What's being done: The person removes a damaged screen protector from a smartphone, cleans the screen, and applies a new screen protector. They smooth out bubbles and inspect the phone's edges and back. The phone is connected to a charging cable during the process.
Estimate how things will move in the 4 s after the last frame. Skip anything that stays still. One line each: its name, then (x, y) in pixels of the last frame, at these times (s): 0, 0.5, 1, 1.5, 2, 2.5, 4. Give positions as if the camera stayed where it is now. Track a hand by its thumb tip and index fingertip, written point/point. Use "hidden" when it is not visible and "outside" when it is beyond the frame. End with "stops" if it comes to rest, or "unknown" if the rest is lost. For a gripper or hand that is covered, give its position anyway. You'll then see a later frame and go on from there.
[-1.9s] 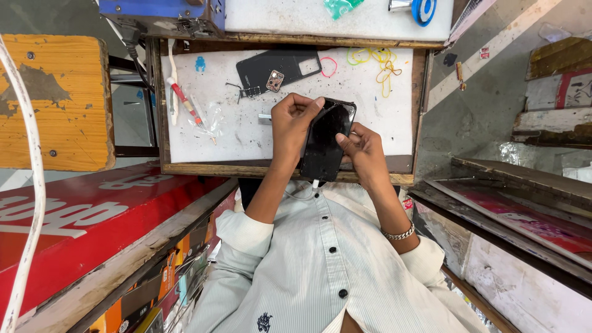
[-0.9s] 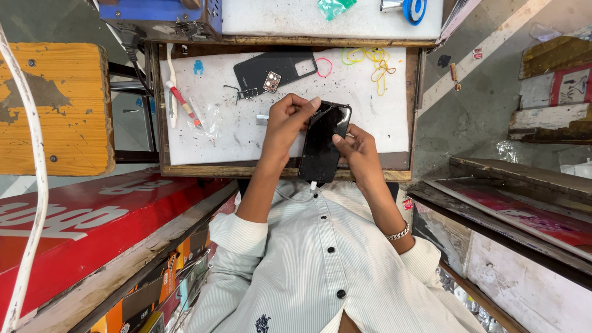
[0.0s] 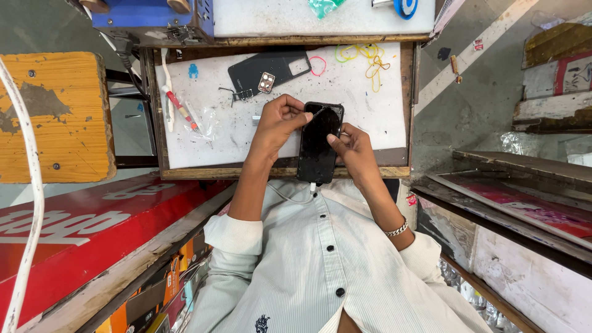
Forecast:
left hand: (310, 113)/(305, 109) (311, 114)/(305, 110) (317, 108)/(307, 110) (294, 109)/(293, 115) (281, 122)/(279, 110) (308, 115)/(309, 116) (304, 120)/(304, 116)

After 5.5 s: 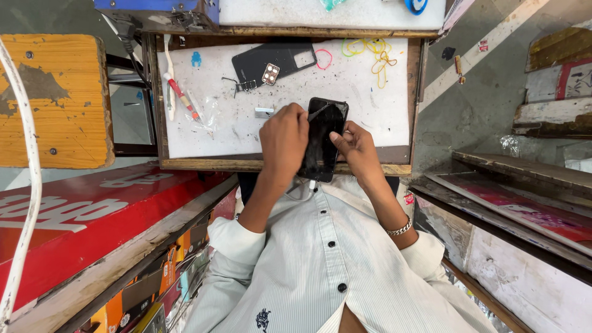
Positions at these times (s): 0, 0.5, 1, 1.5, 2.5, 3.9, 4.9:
black smartphone with cracked screen: (323, 140) (323, 140) (322, 141) (322, 139) (331, 126) stops
white charging cable: (312, 186) (312, 186) (312, 186) (312, 186) (312, 172) stops
left hand: (304, 113)/(301, 117) (257, 119)/(250, 109) (309, 116)/(307, 116) (308, 111)/(307, 113) (269, 126)/(266, 112) (313, 144)/(312, 141) (330, 151)/(327, 117)
right hand: (331, 133)/(328, 131) (331, 136)/(327, 133) (331, 138)/(327, 130) (331, 135)/(327, 128) (340, 121)/(338, 116) (310, 145)/(305, 128) (345, 126)/(339, 125)

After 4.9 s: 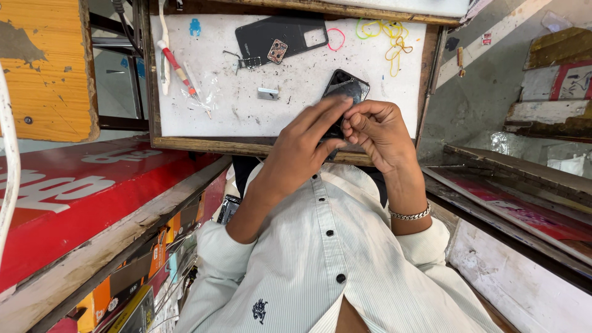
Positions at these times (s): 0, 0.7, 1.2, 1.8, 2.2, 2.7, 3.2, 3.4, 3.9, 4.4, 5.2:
left hand: (342, 143)/(343, 106) (328, 114)/(329, 121) (308, 92)/(310, 98) (305, 94)/(302, 98) (311, 97)/(316, 103) (317, 106)/(324, 110) (332, 131)/(332, 127) (323, 114)/(323, 112) (327, 132)/(325, 128) (322, 125)/(319, 121) (324, 110)/(321, 112)
right hand: (356, 116)/(349, 114) (341, 124)/(343, 120) (361, 74)/(364, 77) (362, 68)/(367, 70) (377, 98)/(377, 110) (339, 126)/(334, 130) (343, 105)/(339, 103) (342, 137)/(341, 148) (332, 130)/(326, 111) (367, 134)/(357, 142) (351, 101)/(361, 126)

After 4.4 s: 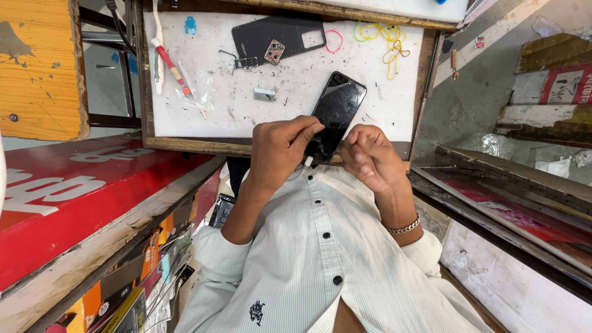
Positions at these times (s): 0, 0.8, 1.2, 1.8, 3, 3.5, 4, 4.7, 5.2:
left hand: (322, 125)/(318, 121) (323, 110)/(319, 112) (322, 81)/(311, 96) (322, 75)/(310, 91) (323, 81)/(322, 78) (316, 93)/(319, 85) (313, 96)/(319, 86) (316, 97)/(317, 92) (314, 101)/(312, 101)
right hand: (366, 134)/(355, 142) (350, 101)/(359, 127) (335, 67)/(354, 76) (349, 63)/(353, 53) (353, 82)/(334, 66) (356, 81)/(343, 75) (358, 78)/(335, 62) stops

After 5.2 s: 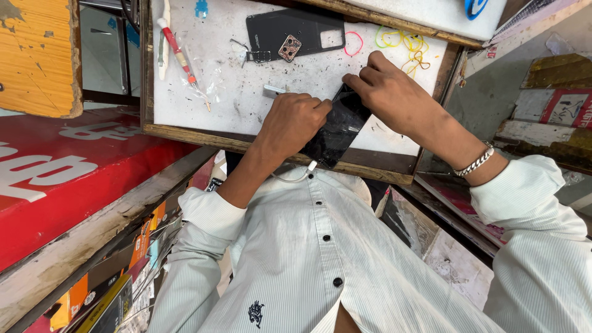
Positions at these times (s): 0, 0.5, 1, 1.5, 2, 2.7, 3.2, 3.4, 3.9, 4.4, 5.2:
left hand: (322, 112)/(320, 112) (326, 107)/(325, 103) (330, 104)/(326, 103) (326, 113)/(323, 110) (326, 118)/(323, 114) (340, 112)/(338, 108) (338, 112)/(337, 107) (339, 113)/(336, 108) (328, 116)/(325, 113) (337, 114)/(334, 110) (334, 117)/(332, 114)
right hand: (370, 95)/(348, 75) (377, 99)/(356, 74) (375, 106)/(361, 76) (370, 94)/(349, 65) (370, 100)/(348, 69) (388, 114)/(378, 87) (398, 103)/(387, 93) (396, 100)/(385, 89) (379, 104)/(372, 91) (387, 106)/(382, 94) (384, 101)/(376, 90)

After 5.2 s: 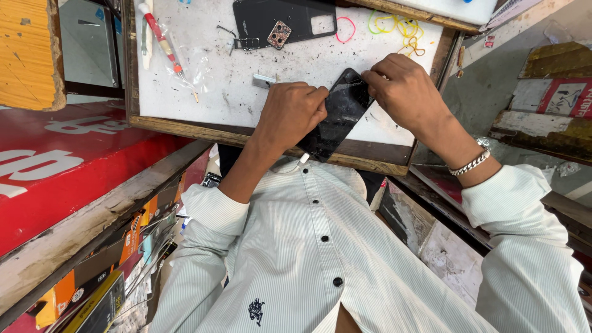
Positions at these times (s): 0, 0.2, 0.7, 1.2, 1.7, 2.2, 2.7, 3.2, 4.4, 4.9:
left hand: (324, 105)/(321, 101) (319, 103)/(315, 101) (320, 107)/(318, 102) (336, 105)/(333, 100) (327, 107)/(322, 108) (346, 80)/(344, 77) (355, 76)/(353, 74) (339, 86)/(340, 74) (281, 82)/(279, 74) (242, 110)/(230, 76)
right hand: (376, 87)/(367, 76) (371, 88)/(364, 75) (371, 89)/(365, 77) (388, 92)/(382, 79) (379, 88)/(372, 76) (376, 82)/(373, 69) (378, 83)/(376, 69) (379, 74)/(376, 63) (407, 89)/(404, 79) (385, 144)/(384, 128)

